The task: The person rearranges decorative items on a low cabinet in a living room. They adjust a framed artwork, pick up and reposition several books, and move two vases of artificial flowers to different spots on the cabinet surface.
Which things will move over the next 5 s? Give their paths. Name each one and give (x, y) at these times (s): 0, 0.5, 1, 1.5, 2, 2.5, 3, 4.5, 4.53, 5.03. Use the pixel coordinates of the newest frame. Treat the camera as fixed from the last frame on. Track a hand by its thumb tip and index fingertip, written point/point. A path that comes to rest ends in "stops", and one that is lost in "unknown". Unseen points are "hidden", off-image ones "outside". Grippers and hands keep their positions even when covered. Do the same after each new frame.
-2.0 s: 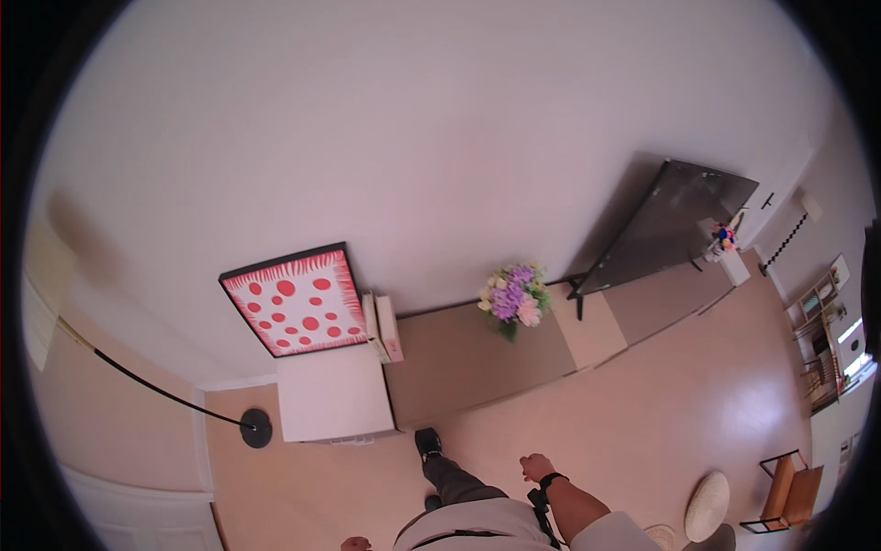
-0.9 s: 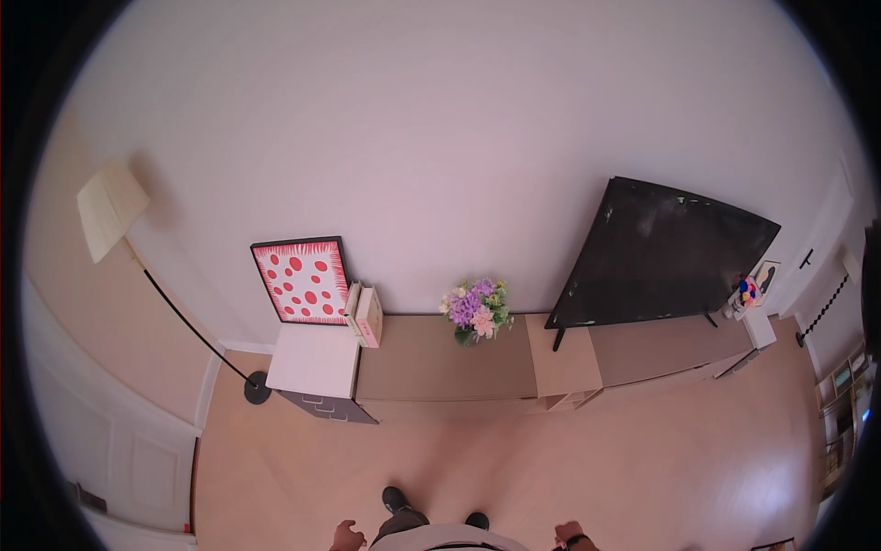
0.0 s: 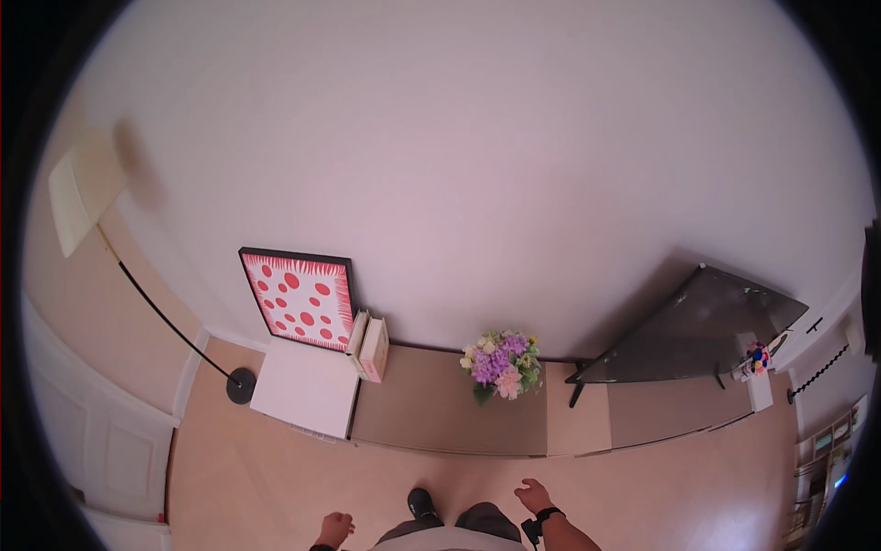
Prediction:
glass vase of purple and cream flowers: (501, 365) (501, 365) (500, 371) (500, 374) (508, 386) (414, 467) (223, 537) outside outside outside
left hand: (347, 518)/(350, 523) outside outside outside (389, 521)/(383, 519) (394, 506)/(419, 484) outside/(339, 508) (375, 548)/(377, 520) (374, 548)/(377, 520) (366, 537)/(372, 516)
right hand: (515, 490)/(524, 482) (492, 427)/(505, 416) (482, 427)/(486, 420) (481, 424)/(485, 418) (483, 456)/(482, 442) (450, 504)/(424, 468) outside/(324, 493) (411, 537)/(410, 513) (411, 536)/(411, 512) (418, 515)/(420, 493)

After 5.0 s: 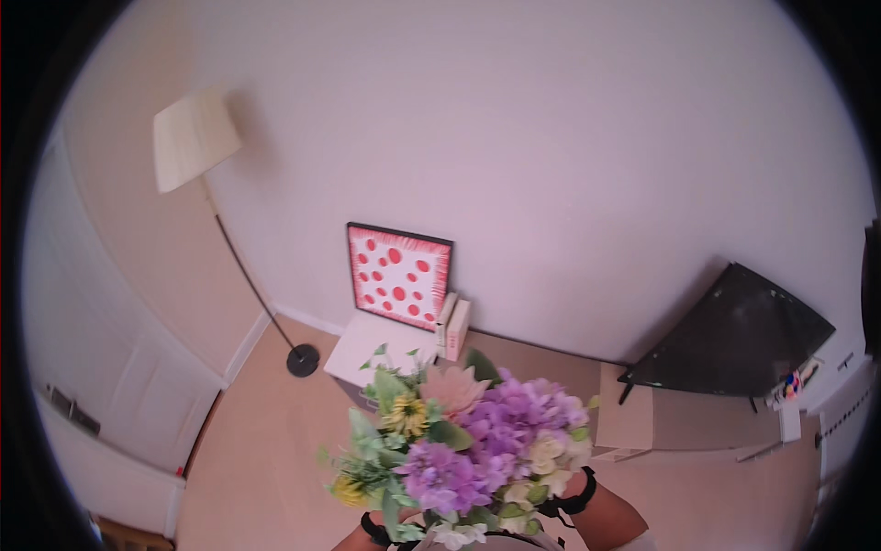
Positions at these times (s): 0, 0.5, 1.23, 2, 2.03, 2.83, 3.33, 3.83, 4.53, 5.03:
glass vase of purple and cream flowers: (465, 446) (496, 430) (582, 364) (580, 360) stops
left hand: (445, 477)/(449, 462) (472, 461)/(473, 452) (396, 530)/(385, 525) (420, 514)/(413, 512) (420, 514)/(413, 512) (423, 525)/(415, 522) (420, 505)/(417, 503) (435, 530)/(435, 530) (555, 538)/(556, 536) (604, 503)/(599, 504)
right hand: (502, 453)/(506, 432) (510, 462)/(515, 449) (555, 428)/(559, 421) (551, 407)/(555, 400) (551, 407)/(555, 400) (552, 402)/(556, 394) (557, 455)/(563, 451) (592, 550)/outside outside outside

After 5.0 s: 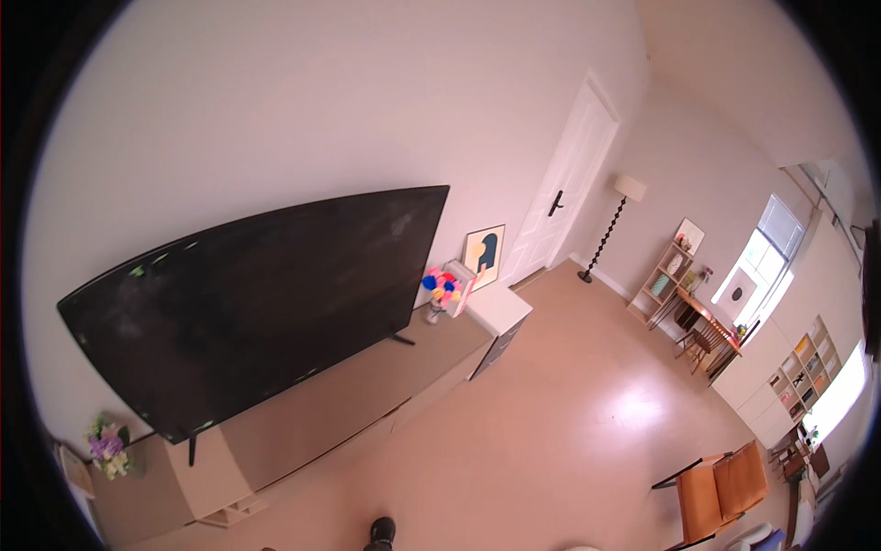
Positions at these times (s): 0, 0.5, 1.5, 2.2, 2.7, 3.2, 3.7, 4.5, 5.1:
left hand: outside (398, 447)/(395, 449) (398, 442)/(398, 448) (468, 476)/(469, 482) (466, 454)/(468, 456) (458, 350)/(459, 356) (462, 270)/(448, 273) (459, 256)/(448, 256) (466, 250)/(455, 246)
right hand: outside (505, 536)/(501, 540) (510, 382)/(512, 383) (467, 282)/(469, 275) (489, 298)/(493, 297) (546, 310)/(550, 311) (497, 258)/(498, 254) (494, 248)/(494, 243) (494, 247)/(494, 243)

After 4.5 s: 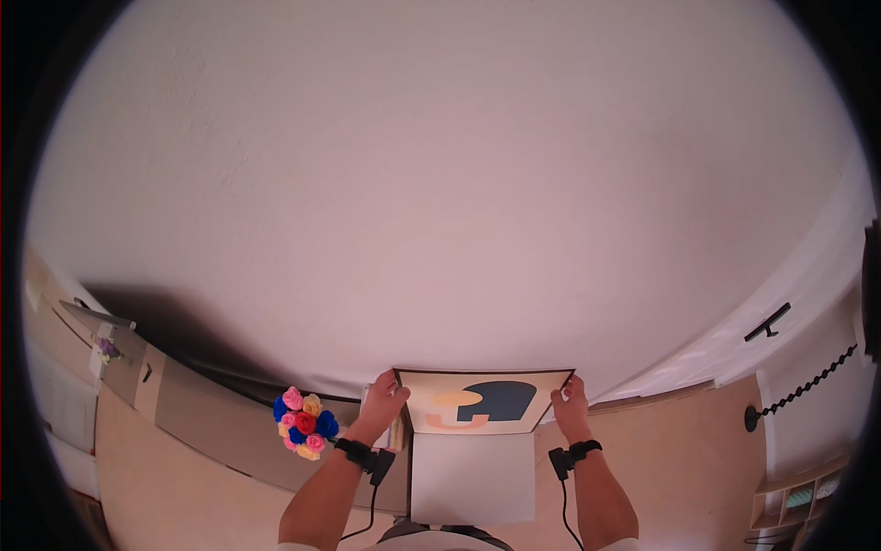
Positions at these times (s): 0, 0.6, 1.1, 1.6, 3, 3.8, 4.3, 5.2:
white TIME cover book: (370, 419) (370, 419) (370, 419) (370, 419) (490, 474) (497, 479) (494, 489) (494, 489)
yellow book with pink spine: (395, 435) (395, 435) (395, 435) (395, 435) (505, 465) (509, 469) (515, 489) (515, 489)
left hand: (407, 392)/(402, 374) (410, 395)/(406, 370) (411, 397)/(397, 371) (358, 481)/(358, 468) (339, 539)/(337, 534) outside outside outside
right hand: (554, 392)/(570, 377) (553, 391)/(569, 376) (553, 393)/(570, 376) (439, 453)/(464, 441) (488, 502)/(512, 468) (482, 497)/(507, 468) (353, 455)/(370, 438) (352, 443)/(363, 436)

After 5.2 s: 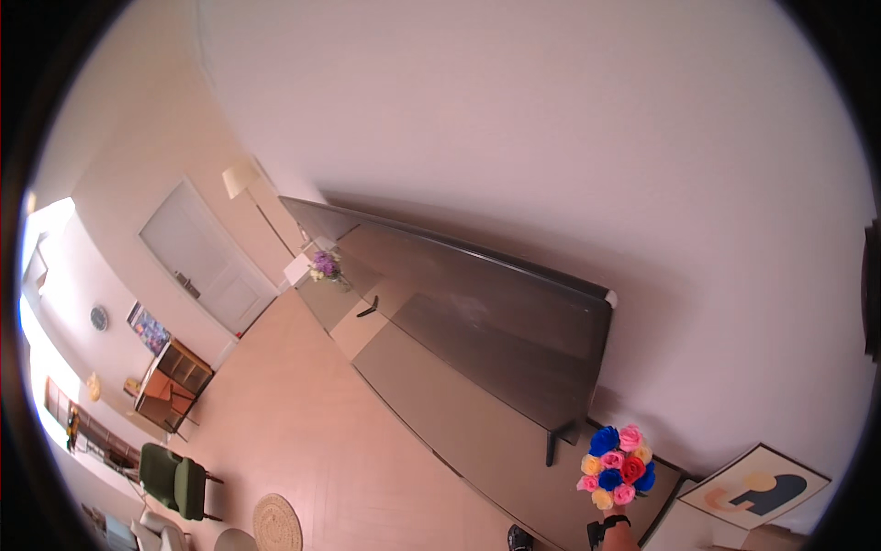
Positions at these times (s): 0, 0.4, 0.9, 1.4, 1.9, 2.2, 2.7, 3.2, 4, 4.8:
glass vase of multicolored roses: (615, 468) (632, 516) (723, 548) outside (606, 496) (614, 465) (616, 455) (610, 463) stops
left hand: outside outside (467, 525)/(468, 518) (428, 544)/(430, 544) outside outside outside/(358, 549) outside/(359, 547) outside/(410, 550) outside
right hand: (606, 488)/(618, 483) (612, 522)/(619, 509) outside/(661, 528) outside/(626, 536) (578, 512)/(602, 497) (581, 476)/(608, 464) (582, 471)/(606, 460) (586, 481)/(605, 477) outside outside

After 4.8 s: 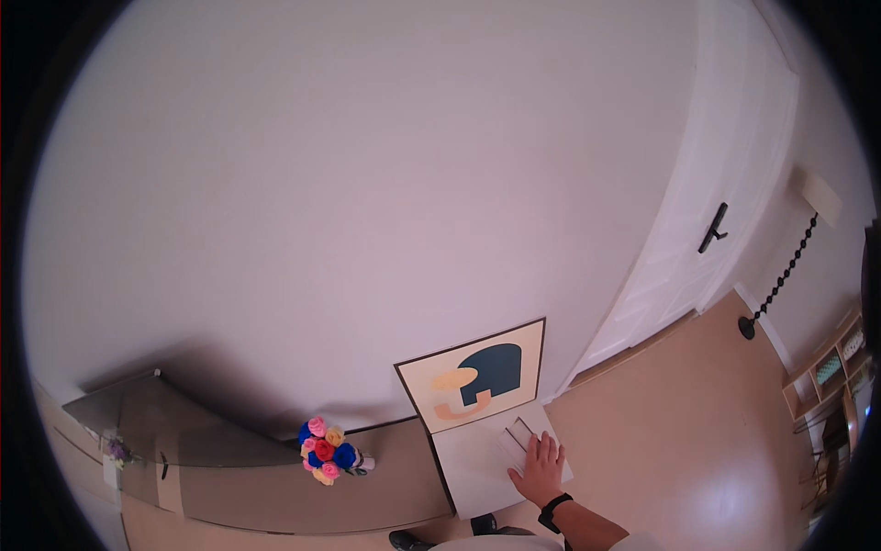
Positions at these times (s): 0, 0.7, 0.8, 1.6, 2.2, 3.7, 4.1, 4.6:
white TIME cover book: (520, 444) (522, 451) (523, 451) (503, 462) outside outside outside outside
right hand: (514, 471)/(538, 438) (528, 457)/(554, 434) (528, 456)/(554, 434) (503, 483)/(512, 466) (478, 538)/(468, 532) outside outside outside

